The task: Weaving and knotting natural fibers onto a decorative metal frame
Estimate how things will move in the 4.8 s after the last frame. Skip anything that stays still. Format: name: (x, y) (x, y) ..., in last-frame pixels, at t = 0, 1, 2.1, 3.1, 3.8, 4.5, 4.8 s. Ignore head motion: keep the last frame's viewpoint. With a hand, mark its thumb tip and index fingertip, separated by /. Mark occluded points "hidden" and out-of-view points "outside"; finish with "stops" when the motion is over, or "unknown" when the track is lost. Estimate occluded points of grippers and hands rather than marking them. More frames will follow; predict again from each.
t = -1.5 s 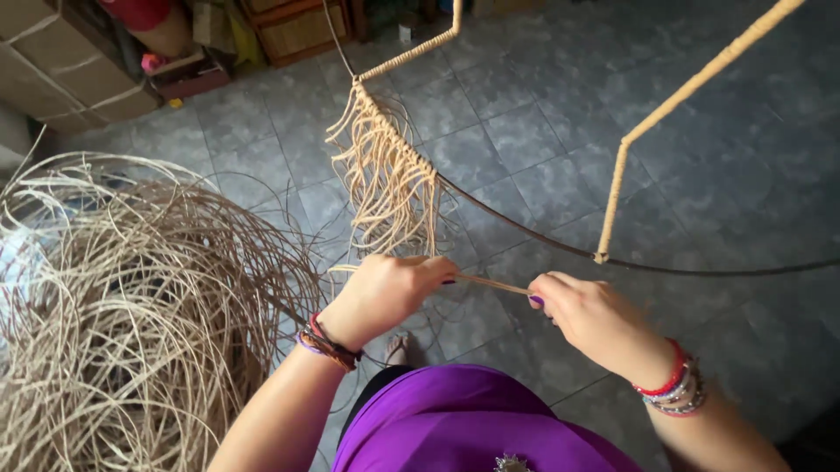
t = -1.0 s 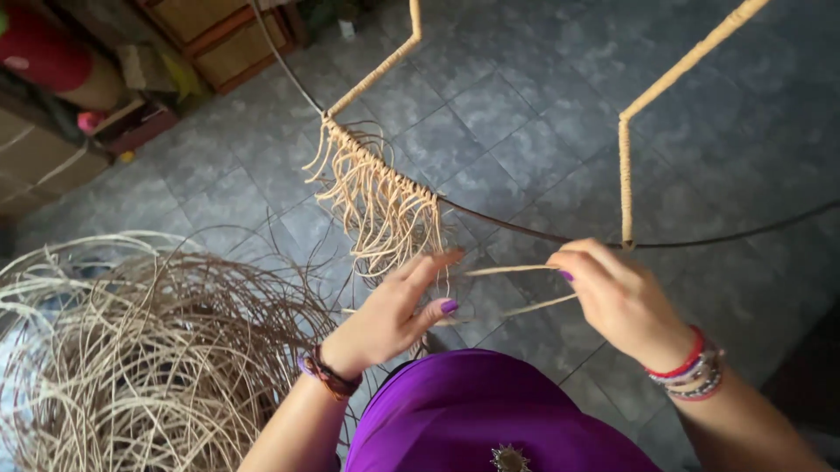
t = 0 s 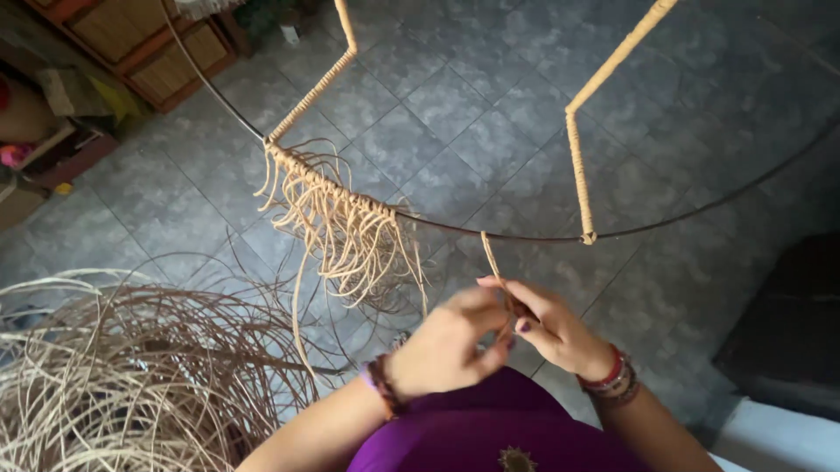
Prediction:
tan fiber strand: (496, 273) (518, 254) (539, 231) (523, 244) (542, 274) (572, 242) (515, 289)
left hand: (510, 342)/(499, 337) (430, 289)/(420, 301) (504, 229)/(511, 224) (405, 260)/(414, 246) (462, 264)/(487, 233) (528, 255)/(555, 231) (564, 287)/(586, 258)
right hand: (510, 307)/(488, 279) (532, 271)/(523, 280) (550, 249)/(535, 259) (558, 258)/(550, 270) (580, 246)/(573, 253) (576, 260)/(571, 256) (564, 262)/(549, 261)

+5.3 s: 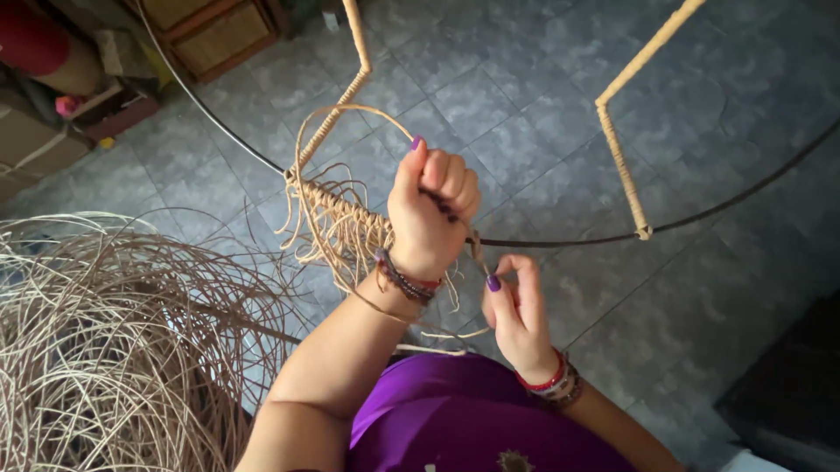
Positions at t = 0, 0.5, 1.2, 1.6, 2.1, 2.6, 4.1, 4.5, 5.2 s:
tan fiber strand: (400, 131) (362, 129) (435, 260) (437, 268) (433, 257) hidden hidden hidden hidden
left hand: (421, 146)/(427, 196) (381, 124)/(396, 167) (385, 274)/(398, 313) (399, 302)/(396, 339) (421, 319)/(452, 307) (271, 452)/(268, 429) outside outside (115, 427)/(102, 417)
right hand: (496, 282)/(495, 274) (480, 291)/(466, 295) (478, 269)/(472, 255) (477, 256)/(484, 252) (495, 243)/(498, 230) (322, 428)/(303, 427) outside (108, 351)/(128, 364) (128, 393)/(130, 404)

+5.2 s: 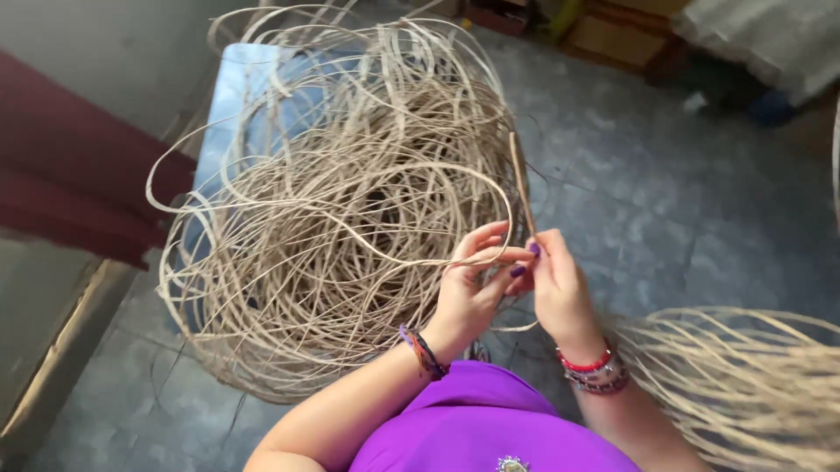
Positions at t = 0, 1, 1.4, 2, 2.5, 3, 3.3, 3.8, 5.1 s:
tan fiber strand: (440, 261) (522, 247) (513, 271) (471, 252) (420, 245) (402, 251) (383, 225) (399, 235) (435, 243)
left hand: (517, 264)/(526, 253) (445, 209)/(465, 229) (450, 222)/(465, 233) (386, 203)/(405, 215) (385, 247)/(378, 205) (293, 200)/(304, 191) (323, 209)/(333, 198) (376, 241)/(383, 223) (354, 207)/(371, 204)
right hand: (531, 251)/(519, 256) (628, 310)/(617, 312) (616, 313)/(607, 314) (589, 285)/(575, 293) (475, 241)/(471, 251) (514, 247)/(504, 250) (438, 244)/(432, 257) (432, 224)/(427, 232) (513, 263)/(503, 263)

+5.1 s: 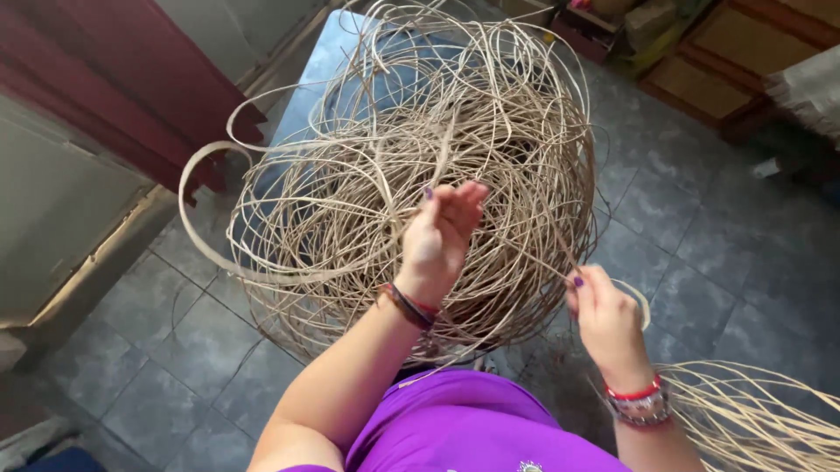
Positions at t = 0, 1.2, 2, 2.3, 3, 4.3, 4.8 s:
tan fiber strand: (505, 245) (502, 253) (504, 244) (555, 294) (653, 410) outside outside
left hand: (433, 193)/(453, 193) (475, 216)/(510, 214) (532, 240)/(576, 252) (512, 221)/(561, 230) (670, 335)/(646, 372) outside outside
right hand: (579, 283)/(567, 282) (538, 257)/(524, 258) (576, 298)/(565, 282) (601, 324)/(583, 321) outside/(650, 450) outside outside

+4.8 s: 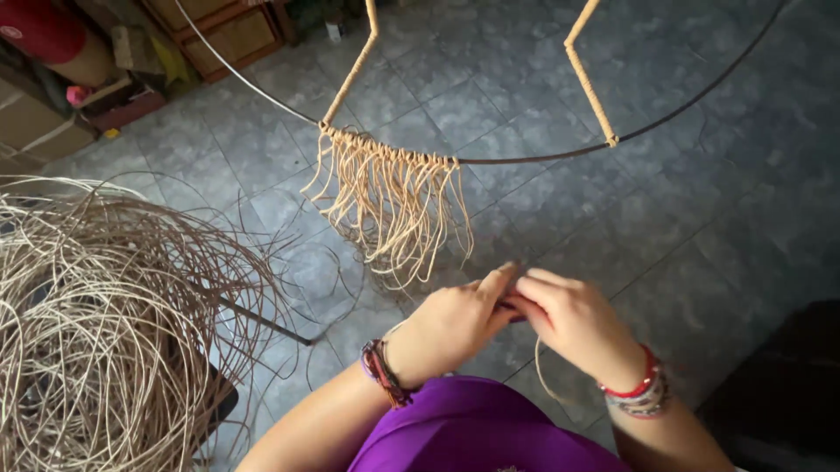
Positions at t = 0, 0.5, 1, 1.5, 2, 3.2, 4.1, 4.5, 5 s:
tan fiber strand: (514, 299) (504, 273) (513, 229) (511, 217) (484, 155) (541, 208) (526, 177) (534, 159) (537, 160)
left hand: (500, 315)/(506, 262) (503, 281)/(505, 236) (475, 226)/(467, 235) (475, 225)/(471, 214) (500, 213)/(491, 166) (538, 189)/(536, 186) (503, 216)/(496, 216) (468, 217)/(464, 206) (409, 195)/(410, 178)
right hand: (521, 301)/(518, 307) (511, 267)/(511, 277) (546, 236)/(554, 249) (556, 207)/(541, 214) (523, 154)/(510, 151) (548, 210)/(551, 209) (554, 189)/(549, 201) (560, 170)/(554, 185) (556, 173)/(551, 186)

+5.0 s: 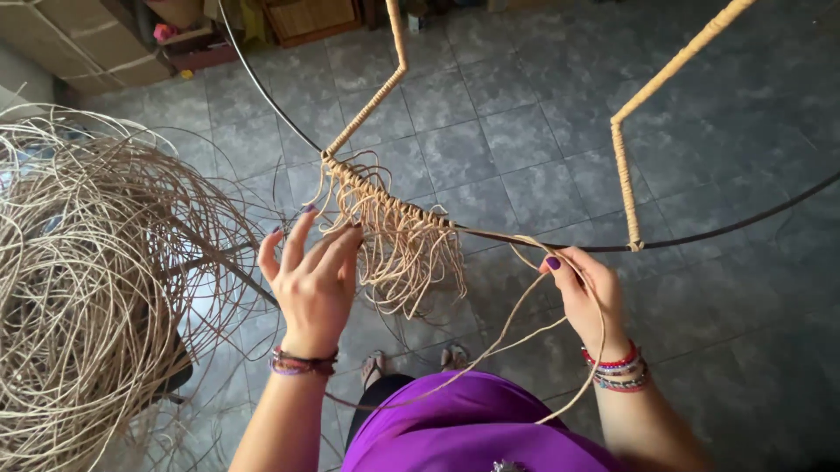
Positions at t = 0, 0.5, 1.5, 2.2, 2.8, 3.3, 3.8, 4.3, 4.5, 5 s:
tan fiber strand: (525, 243) (507, 241) (456, 322) (438, 151) (420, 144) (411, 128) (443, 270) (425, 294) (422, 286) (417, 294)
left hand: (371, 244)/(376, 228) (354, 249)/(370, 227) (489, 314)/(514, 291) (456, 173)/(448, 211) (432, 154)/(434, 191) (426, 144)/(430, 185) (396, 276)/(400, 318) (384, 316)/(373, 356) (384, 313)/(378, 349) (441, 298)/(446, 298)
right hand: (550, 257)/(540, 269) (546, 258)/(536, 269) (507, 306)/(495, 308) (493, 317)/(490, 309) (485, 315)/(475, 302) (486, 312)/(477, 299) (444, 339)/(451, 310) (471, 280)/(479, 284) (469, 275)/(481, 279) (497, 256)/(504, 260)

